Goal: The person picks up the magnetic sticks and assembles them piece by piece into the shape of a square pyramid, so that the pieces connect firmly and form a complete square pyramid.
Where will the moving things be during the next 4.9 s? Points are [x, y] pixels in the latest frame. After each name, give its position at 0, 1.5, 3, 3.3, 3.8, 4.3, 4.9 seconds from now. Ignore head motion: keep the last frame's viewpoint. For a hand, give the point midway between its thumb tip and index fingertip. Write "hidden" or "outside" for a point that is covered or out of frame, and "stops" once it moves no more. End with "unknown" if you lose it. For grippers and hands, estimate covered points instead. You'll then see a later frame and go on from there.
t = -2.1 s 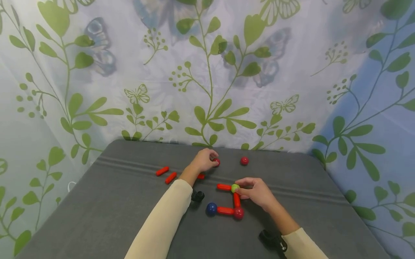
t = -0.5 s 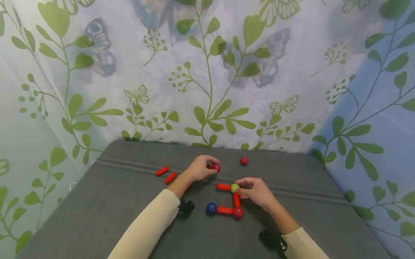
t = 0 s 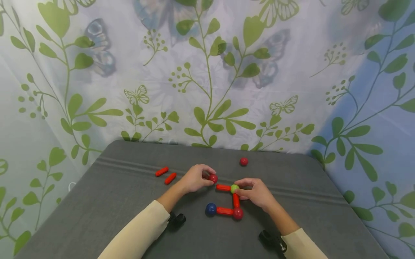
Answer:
red magnetic ball: [213, 178] [211, 187] stops
red magnetic stick: hidden hidden [187, 184] [189, 183] [190, 185] [194, 187] [200, 192]
left hand: [217, 180] [210, 188] [187, 187] [190, 187] [192, 187] [196, 190] [204, 191]

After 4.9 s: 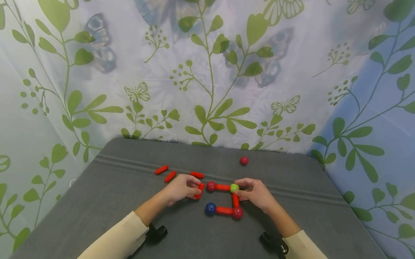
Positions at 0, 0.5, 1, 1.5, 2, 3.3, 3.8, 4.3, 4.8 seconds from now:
red magnetic stick: [200, 191] [206, 193] [209, 195] stops
left hand: [204, 190] [210, 192] [213, 192] [212, 193] [213, 194] [212, 194] [201, 190] [179, 176] [178, 176]
right hand: [238, 189] [238, 189] [238, 190] [237, 189] [238, 190] [237, 189] [241, 195] [239, 208] [240, 213]

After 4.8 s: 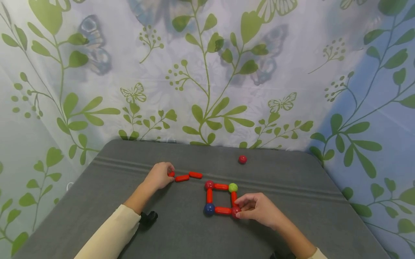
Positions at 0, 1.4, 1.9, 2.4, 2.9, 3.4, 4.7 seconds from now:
red magnetic ball: [209, 185] [209, 185] [209, 185] [209, 185] [209, 185] [205, 189] [211, 205]
red magnetic stick: [209, 196] [209, 196] hidden hidden hidden [211, 198] [224, 208]
red magnetic stick: [171, 174] [197, 184] [209, 193] [211, 199] [211, 200] [221, 201] [239, 201]
left hand: [176, 177] [201, 184] [214, 194] [216, 200] [210, 194] [210, 193] [212, 206]
right hand: [239, 211] [238, 212] [238, 211] [238, 211] [238, 211] [243, 197] [241, 211]

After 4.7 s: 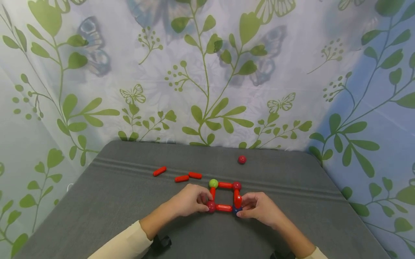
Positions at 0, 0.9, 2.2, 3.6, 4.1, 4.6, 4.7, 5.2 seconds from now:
red magnetic ball: [211, 206] [211, 207] [211, 207] [211, 207] [210, 209] [214, 212] [213, 212] [228, 213]
red magnetic stick: [224, 208] [224, 208] [224, 208] [224, 208] [223, 209] [226, 206] [226, 205] [233, 198]
red magnetic stick: [239, 201] [238, 202] [238, 202] [238, 202] [238, 200] [237, 193] [237, 193] [237, 183]
red magnetic stick: [182, 178] [184, 178] [193, 186] [213, 197] [213, 200] [216, 202] [216, 202] [230, 204]
left hand: [212, 207] [188, 178] [198, 189] [217, 199] [211, 182] [210, 190] [209, 190] [211, 202]
right hand: [240, 211] [241, 210] [242, 211] [242, 211] [242, 211] [242, 203] [243, 204] [238, 212]

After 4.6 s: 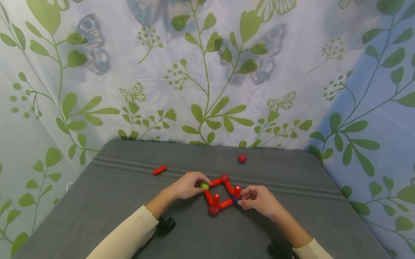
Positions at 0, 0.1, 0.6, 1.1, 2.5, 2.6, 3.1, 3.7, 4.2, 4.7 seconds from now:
red magnetic ball: [214, 211] [213, 211] [228, 211] [232, 211] stops
red magnetic stick: [226, 204] [226, 204] [233, 197] [233, 195] stops
red magnetic stick: [237, 192] [237, 191] [237, 182] [235, 180] stops
red magnetic stick: [216, 201] [216, 201] [230, 203] [234, 203] stops
red magnetic stick: [195, 174] [195, 174] [195, 174] [195, 174] [196, 174] [196, 174] [197, 175] [201, 178] [205, 184] [209, 191]
left hand: [210, 189] [209, 189] [211, 201] [211, 206] [201, 177] [201, 177] [201, 178] [203, 181] [208, 185] [212, 193]
right hand: [242, 201] [243, 203] [238, 211] stops

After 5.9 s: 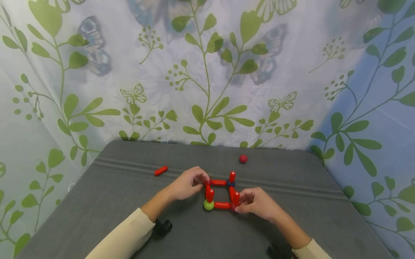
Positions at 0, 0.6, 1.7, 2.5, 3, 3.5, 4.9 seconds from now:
red magnetic ball: [235, 207] [234, 192] [232, 183] stops
red magnetic stick: [231, 192] [226, 184] [221, 182] stops
red magnetic stick: [232, 177] [219, 169] [210, 173] stops
red magnetic stick: [236, 198] [236, 183] [233, 176] stops
red magnetic stick: [211, 196] [218, 196] [232, 196] stops
red magnetic stick: [161, 170] [161, 170] [161, 170] [161, 170] [162, 170] [162, 170] [197, 182]
left hand: [209, 186] [206, 188] [210, 204] [209, 202] [186, 176] [165, 169] [201, 184]
right hand: [240, 208] [241, 197] [235, 207] stops

